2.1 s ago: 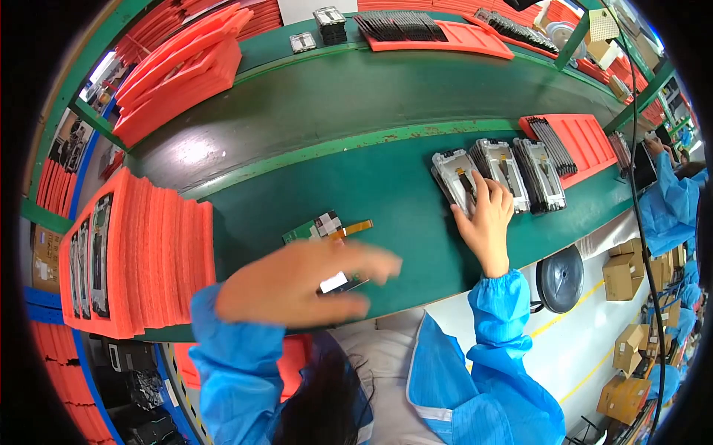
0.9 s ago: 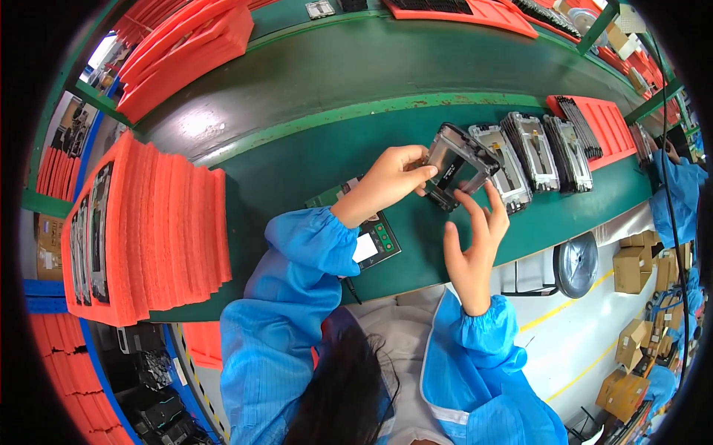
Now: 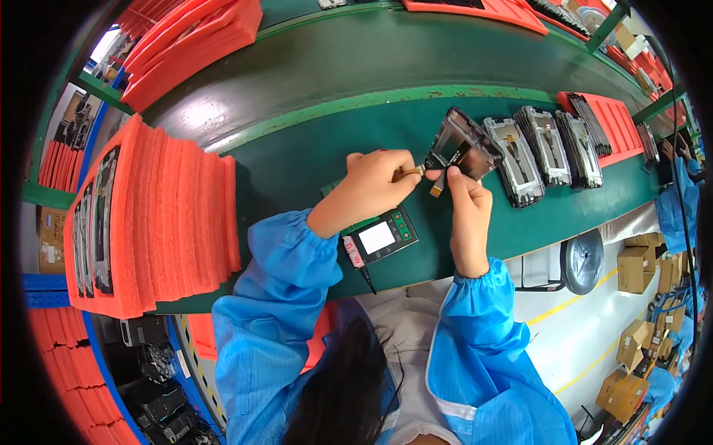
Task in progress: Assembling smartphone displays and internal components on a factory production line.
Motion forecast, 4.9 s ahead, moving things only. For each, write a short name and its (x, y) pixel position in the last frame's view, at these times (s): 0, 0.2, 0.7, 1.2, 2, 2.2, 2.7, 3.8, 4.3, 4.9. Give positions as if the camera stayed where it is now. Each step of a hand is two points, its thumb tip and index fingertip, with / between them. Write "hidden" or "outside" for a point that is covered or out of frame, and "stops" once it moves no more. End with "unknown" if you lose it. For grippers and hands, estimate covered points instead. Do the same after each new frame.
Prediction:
smartphone display assembly: (462, 147) (464, 136) (450, 146) (447, 159) (448, 159) (450, 157) (443, 166) (447, 156) stops
orange flex cable: (411, 171) (405, 175) (398, 171) (406, 177) (413, 177) (415, 178) (397, 161) (403, 195) stops
left hand: (410, 181)/(402, 178) (404, 184)/(404, 190) (402, 174)/(401, 170) (423, 152)/(423, 154) (407, 175)/(403, 172) (407, 177)/(409, 180) (400, 171)/(409, 183) (396, 203)/(403, 215) (395, 198)/(402, 209) (396, 197)/(405, 205)
right hand: (450, 173)/(431, 175) (444, 165)/(427, 164) (437, 170)/(430, 164) (445, 200)/(446, 180) (423, 189)/(424, 183) (424, 190)/(424, 184) (425, 193)/(427, 194) (417, 195)/(411, 184) stops

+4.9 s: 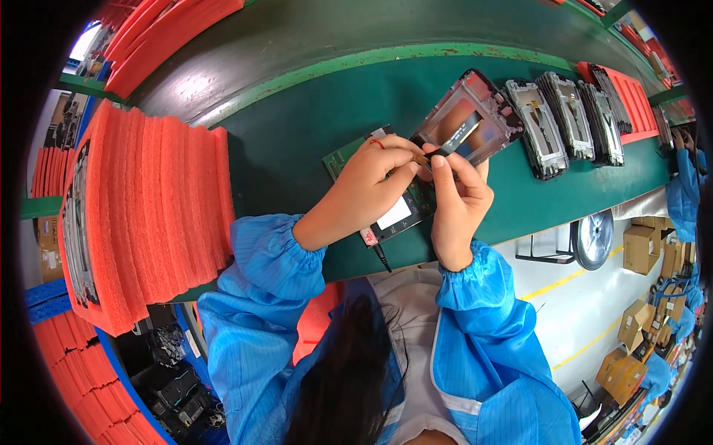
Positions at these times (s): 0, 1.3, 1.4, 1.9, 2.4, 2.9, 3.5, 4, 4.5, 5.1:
orange flex cable: (420, 159) (420, 159) (421, 159) (420, 159) (419, 159) (419, 158) (421, 159) (419, 159) (421, 159) (397, 164)
right hand: (437, 158)/(430, 148) (439, 158)/(432, 147) (441, 158)/(433, 146) (437, 158)/(431, 149) (434, 158)/(432, 154) (428, 158)/(433, 158) (430, 159)/(433, 165) (426, 161)/(432, 163) (424, 163)/(433, 159) (450, 179)/(438, 143)

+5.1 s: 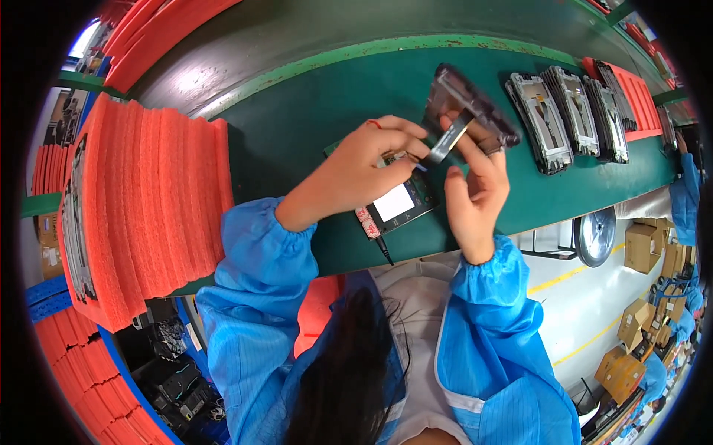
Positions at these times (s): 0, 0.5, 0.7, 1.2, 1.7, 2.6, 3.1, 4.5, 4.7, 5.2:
smartphone display assembly: (468, 111) (415, 122) (410, 104) (391, 107) (391, 108) (412, 121) (414, 123) (417, 126) (423, 128) (381, 110)
left hand: (410, 157)/(422, 158) (383, 79)/(424, 92) (382, 86)/(416, 86) (346, 106)/(379, 89) (345, 106)/(378, 88) (370, 127)/(398, 107) (371, 128)/(398, 108) (376, 130)/(402, 114) (379, 134)/(405, 115) (338, 112)/(373, 97)
right hand: (454, 171)/(443, 135) (452, 152)/(442, 135) (458, 183)/(454, 151) (441, 231)/(433, 197) (440, 232)/(433, 198) (448, 224)/(462, 177) (458, 214)/(470, 173) (448, 227)/(446, 194) (440, 194)/(427, 163) (450, 227)/(443, 202)

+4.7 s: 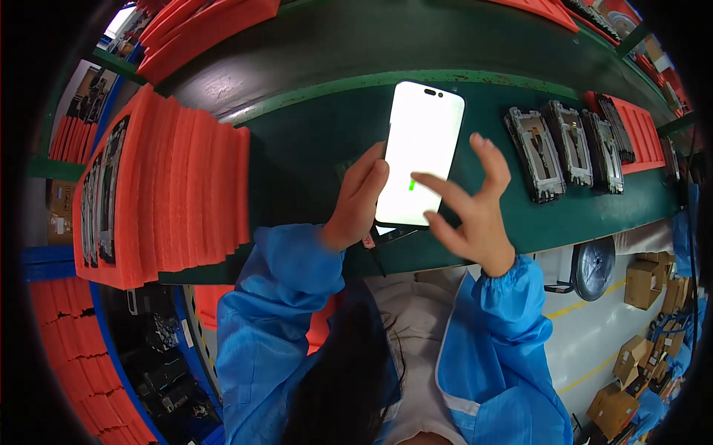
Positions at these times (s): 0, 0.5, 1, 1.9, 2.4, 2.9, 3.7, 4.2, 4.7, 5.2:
smartphone display assembly: (420, 154) (385, 136) (404, 135) (452, 98) (446, 110) (449, 108) (458, 104) (461, 96) (371, 186) (56, 254)
orange flex cable: hidden hidden hidden hidden hidden hidden (422, 139) (421, 149) (419, 158) (418, 167)
left hand: (381, 157)/(406, 142) (348, 134)/(380, 123) (368, 124)/(395, 117) (423, 137)/(425, 127) (416, 144)/(420, 135) (416, 144)/(421, 136) (419, 152)/(423, 130) (418, 146)/(416, 131) (342, 197)/(332, 156) (51, 260)/(50, 244)
right hand: (432, 214)/(422, 185) (441, 246)/(435, 222) (455, 208)/(461, 167) (456, 102)/(435, 103) (436, 122)/(428, 111) (438, 123)/(428, 112) (443, 120)/(435, 110) (450, 117)/(444, 113) (437, 179)/(439, 164) (490, 235)/(493, 212)

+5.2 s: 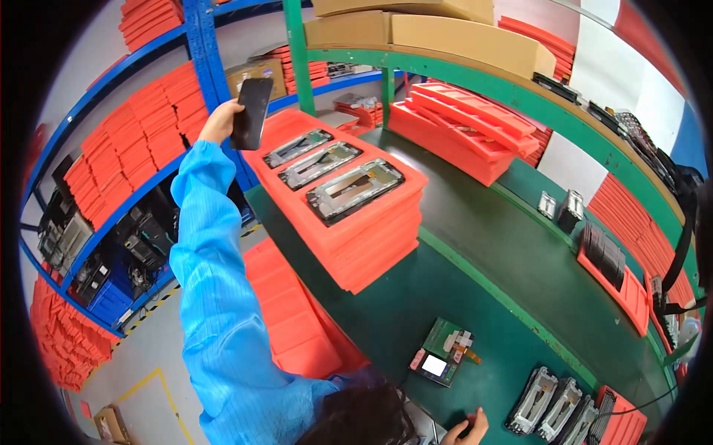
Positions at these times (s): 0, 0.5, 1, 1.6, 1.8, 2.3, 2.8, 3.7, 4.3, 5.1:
smartphone display assembly: (252, 112) (289, 126) (290, 132) hidden hidden hidden hidden hidden hidden hidden
smartphone display assembly: (533, 400) (533, 400) (533, 400) (533, 400) (536, 398) (526, 409) (519, 389) (502, 389) (513, 364) (515, 353)
orange flex cable: (470, 355) (470, 355) (470, 355) (470, 355) (470, 355) (470, 355) hidden hidden hidden (486, 353)
left hand: (246, 108)/(256, 101) (277, 113)/(275, 115) (298, 128)/(290, 128) unknown
right hand: (466, 420)/(481, 409) (470, 412)/(478, 403) (465, 421)/(475, 412) (508, 428)/(542, 425) (509, 423)/(545, 418) (504, 436)/(522, 428) (523, 423)/(535, 409) (487, 392)/(490, 389) (497, 369)/(493, 364) (495, 357)/(492, 354)

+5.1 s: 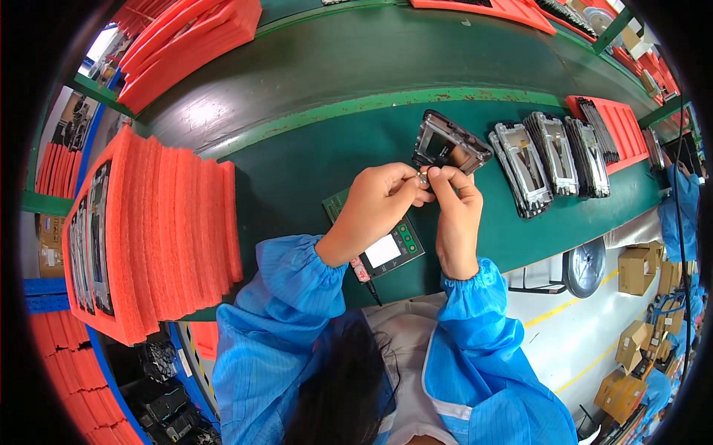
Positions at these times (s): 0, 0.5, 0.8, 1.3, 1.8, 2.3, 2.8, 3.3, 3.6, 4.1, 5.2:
smartphone display assembly: (451, 146) (451, 143) (451, 142) (447, 142) (444, 142) (444, 141) (444, 141) (442, 139) (441, 140) (435, 152) (391, 175)
left hand: (417, 177)/(424, 180) (417, 178)/(423, 182) (417, 178)/(423, 181) (415, 176)/(424, 178) (409, 172)/(419, 177) (411, 175)/(420, 176) (409, 175)/(419, 175) (409, 177)/(419, 181) (412, 177)/(422, 178) (411, 179)/(423, 181) (356, 144)/(377, 155)
right hand: (434, 171)/(427, 171) (434, 168)/(426, 170) (434, 169)/(426, 169) (431, 169)/(424, 167) (426, 171)/(422, 170) (426, 170)/(422, 169) (422, 173)/(421, 174) (421, 175)/(421, 174) (424, 172)/(421, 171) (434, 181)/(427, 169) (429, 274)/(419, 249)

